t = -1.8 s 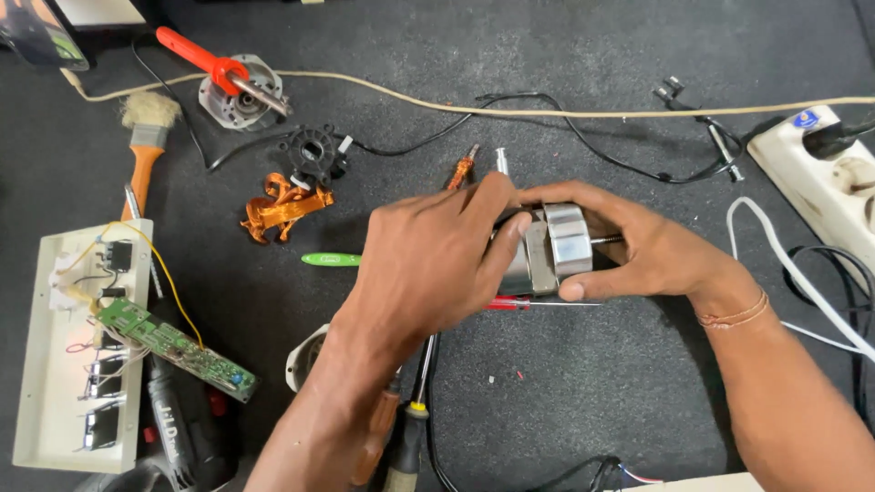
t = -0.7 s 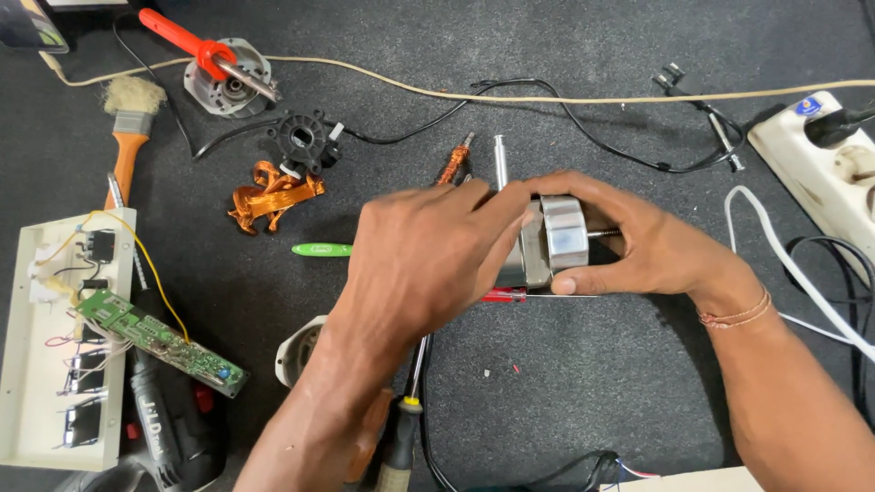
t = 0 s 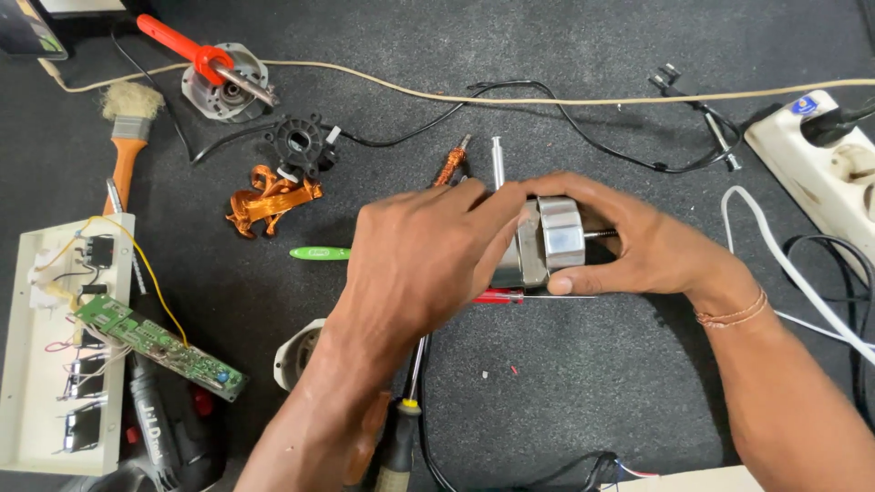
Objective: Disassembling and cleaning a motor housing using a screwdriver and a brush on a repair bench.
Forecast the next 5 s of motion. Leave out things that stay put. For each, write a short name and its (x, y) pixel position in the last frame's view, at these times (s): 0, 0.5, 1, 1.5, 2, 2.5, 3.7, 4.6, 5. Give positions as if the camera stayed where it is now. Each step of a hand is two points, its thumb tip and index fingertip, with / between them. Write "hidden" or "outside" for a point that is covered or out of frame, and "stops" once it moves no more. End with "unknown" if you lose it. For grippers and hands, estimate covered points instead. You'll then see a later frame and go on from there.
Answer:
left hand: (520, 215)/(509, 206) (518, 217)/(510, 204) (520, 215)/(498, 219) (518, 221)/(519, 202) (521, 224)/(519, 204) (521, 227)/(521, 203) (524, 232)/(524, 200) (526, 228)/(508, 221) (513, 221)/(522, 202)

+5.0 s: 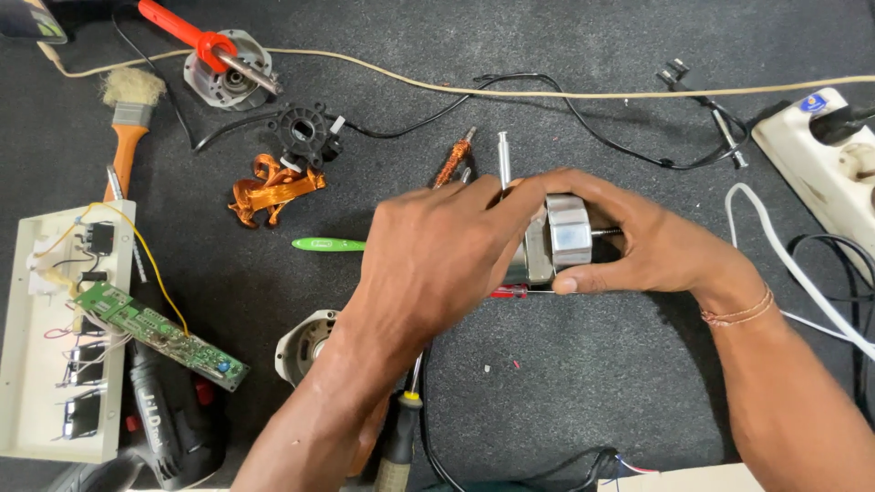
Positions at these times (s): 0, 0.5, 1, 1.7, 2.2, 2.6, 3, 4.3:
left hand: (520, 213)/(530, 195) (526, 210)/(528, 197) (516, 208)/(531, 192) (513, 227)/(523, 222) (525, 232)/(522, 223) (532, 234)/(525, 232) (531, 237)/(525, 232) (523, 230)/(518, 229)

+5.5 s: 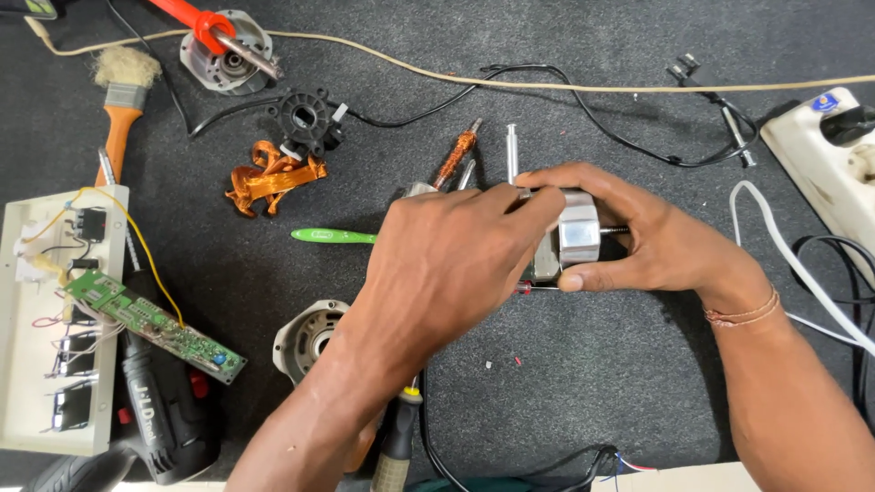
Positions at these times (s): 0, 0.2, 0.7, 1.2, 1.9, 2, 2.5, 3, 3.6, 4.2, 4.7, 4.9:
left hand: (533, 222)/(520, 231) (536, 221)/(523, 225) (527, 225)/(526, 227) (529, 236)/(529, 228) (530, 234)/(528, 227) (521, 237)/(527, 227) (515, 225)/(531, 219) (511, 210)/(524, 204) (546, 208)/(544, 183) (536, 216)/(539, 191) (534, 207)/(522, 199) (537, 216)/(540, 190)

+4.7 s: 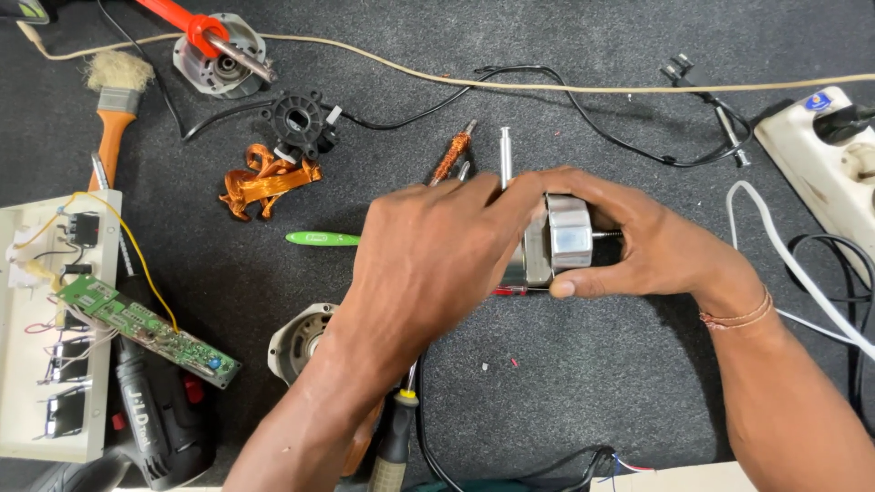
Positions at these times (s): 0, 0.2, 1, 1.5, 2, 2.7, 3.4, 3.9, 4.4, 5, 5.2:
green and white toothbrush: (328, 239) (328, 239) (328, 239) (328, 239) (328, 239) (328, 239) (396, 270) (371, 299) (444, 347) (559, 348) (542, 354)
left hand: (530, 209)/(518, 200) (534, 218)/(536, 192) (529, 208)/(507, 206) (536, 206)/(509, 204) (550, 214)/(555, 181) (502, 162)/(462, 181) (385, 241)/(392, 224) (328, 286)/(330, 300) (417, 363)/(401, 295) (515, 382)/(510, 337) (496, 374)/(500, 340)

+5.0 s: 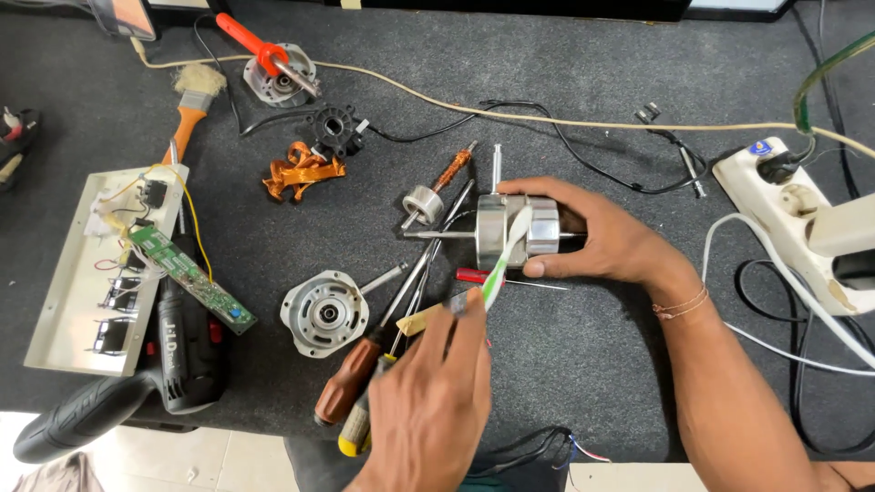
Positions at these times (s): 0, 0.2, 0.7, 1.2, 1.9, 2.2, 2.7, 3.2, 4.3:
green and white toothbrush: (495, 276) (486, 282) (503, 299) (500, 299) (507, 254) (500, 296) (496, 273) (503, 268) (499, 260)
left hand: (478, 338)/(476, 298) (463, 331)/(468, 301) (503, 363)/(485, 323) (496, 358)/(483, 323) (499, 301)/(503, 280) (489, 355)/(485, 322) (481, 369)/(486, 282) (486, 362)/(496, 280) (489, 355)/(490, 271)
right hand: (524, 273)/(501, 192) (526, 274)/(500, 194) (526, 272)/(501, 192) (522, 274)/(498, 189) (523, 253)/(505, 178) (520, 271)/(499, 185) stops

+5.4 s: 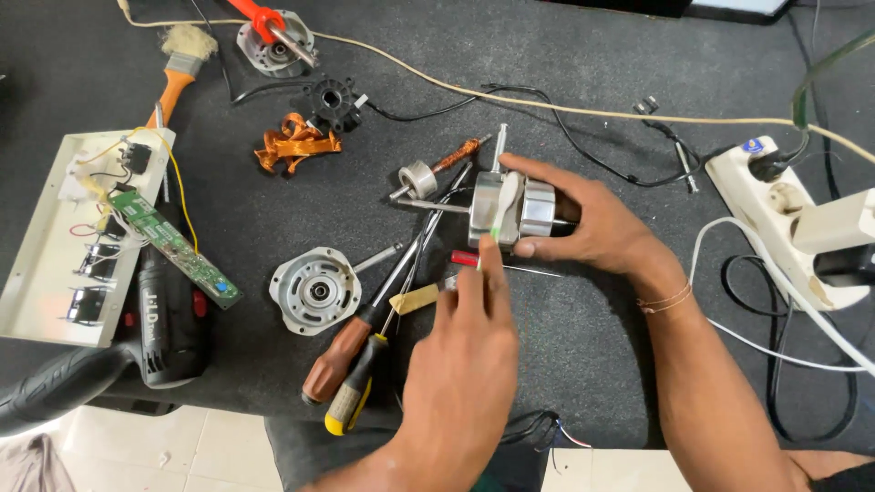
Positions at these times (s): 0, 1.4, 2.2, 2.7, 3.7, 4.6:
green and white toothbrush: (494, 234) (314, 234) stops
left hand: (482, 323)/(482, 239) (422, 258)/(424, 261) (500, 161)/(474, 160) (509, 169)/(484, 166) (505, 176)/(479, 177) (507, 168)/(475, 175)

